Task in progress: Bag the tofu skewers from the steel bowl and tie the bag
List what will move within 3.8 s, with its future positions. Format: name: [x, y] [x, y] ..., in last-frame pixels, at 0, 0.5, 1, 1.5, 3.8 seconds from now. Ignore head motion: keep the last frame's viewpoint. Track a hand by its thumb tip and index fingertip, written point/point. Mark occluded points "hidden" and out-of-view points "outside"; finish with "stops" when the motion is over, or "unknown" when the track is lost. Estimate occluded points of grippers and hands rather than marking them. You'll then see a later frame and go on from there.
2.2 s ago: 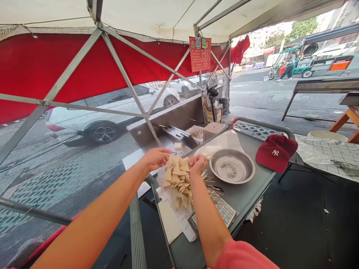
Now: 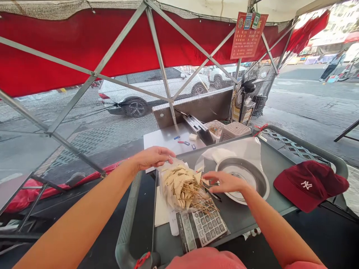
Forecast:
right hand: [210, 195]/[201, 180] [213, 176]/[208, 173] [184, 173]/[187, 174] [188, 186]/[190, 184] unknown

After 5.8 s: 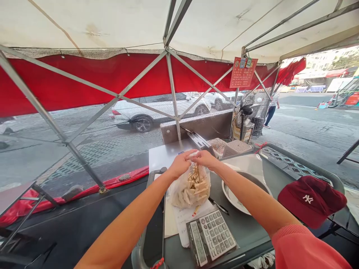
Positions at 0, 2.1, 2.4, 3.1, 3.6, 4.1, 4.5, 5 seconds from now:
clear plastic bag of tofu skewers: [190, 188] [185, 187] [190, 195] [189, 197] [190, 196] [194, 198] [197, 197] [200, 194]
left hand: [189, 165]/[197, 151] [197, 168]/[198, 174] [197, 171]/[198, 179] [200, 172]/[196, 178] [201, 174]/[200, 181] [206, 176]/[206, 178] [201, 175]/[199, 185] [195, 180]/[190, 182]

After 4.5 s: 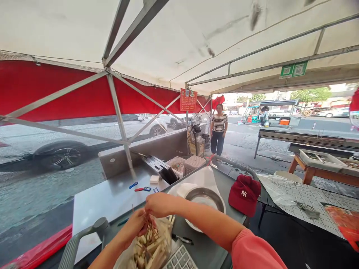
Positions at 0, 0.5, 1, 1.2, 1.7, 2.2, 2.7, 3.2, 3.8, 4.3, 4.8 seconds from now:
clear plastic bag of tofu skewers: [149, 246] [155, 237] [152, 240] [146, 250] [144, 255] [148, 250] [146, 250] [143, 254] [143, 254] [142, 254] [141, 256]
left hand: [153, 211]/[152, 226] [147, 221]/[140, 227] [153, 217]/[149, 218] [152, 219]/[155, 212] [156, 219]/[155, 221] [154, 208]/[153, 220] [147, 215]/[146, 223] [147, 222]/[149, 218] [148, 220]/[151, 211] [148, 214]/[148, 212] [148, 219]/[152, 213]
right hand: [148, 213]/[148, 215] [141, 217]/[140, 220] [138, 213]/[136, 217] [142, 211]/[137, 216] [143, 212]/[140, 216] [151, 212]/[151, 212] [152, 204]/[153, 207] [145, 221]/[146, 225] [145, 222]/[147, 218] [147, 222]/[145, 219] [151, 223]/[152, 223]

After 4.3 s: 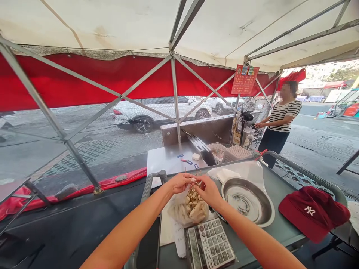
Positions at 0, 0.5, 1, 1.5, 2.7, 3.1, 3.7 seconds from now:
left hand: [197, 181]/[196, 180] [196, 185]/[199, 182] [195, 188]/[198, 187] [190, 183]/[189, 186] [187, 195]/[184, 200] [189, 185]/[190, 189] [188, 187]/[187, 194]
right hand: [196, 187]/[194, 184] [199, 189]/[199, 189] [197, 185]/[196, 186] [196, 180]/[193, 181] [207, 185]/[208, 185] [204, 180]/[205, 178] unknown

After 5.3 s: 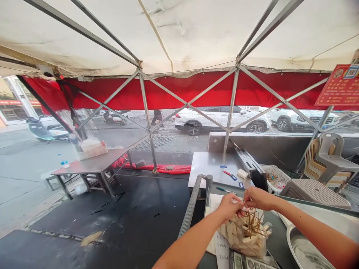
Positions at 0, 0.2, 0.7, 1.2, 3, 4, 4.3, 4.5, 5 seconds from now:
left hand: [248, 204]/[240, 202] [249, 205]/[240, 202] [246, 208]/[241, 206] [246, 205]/[243, 206] [246, 209]/[243, 208] [249, 217]/[243, 205] [250, 216]/[246, 206] [247, 219]/[248, 206] [252, 215]/[248, 215]

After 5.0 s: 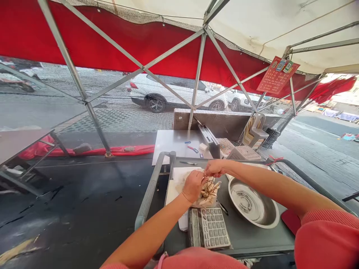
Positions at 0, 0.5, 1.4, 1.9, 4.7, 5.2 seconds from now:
clear plastic bag of tofu skewers: [204, 191] [200, 192] [201, 191] [198, 190] hidden outside
left hand: [207, 178]/[204, 179] [202, 178]/[203, 180] [191, 184]/[193, 178] [190, 204]/[178, 187] unknown
right hand: [207, 177]/[208, 176] [207, 176]/[207, 176] [214, 168]/[209, 170] [224, 187]/[220, 172] outside unknown

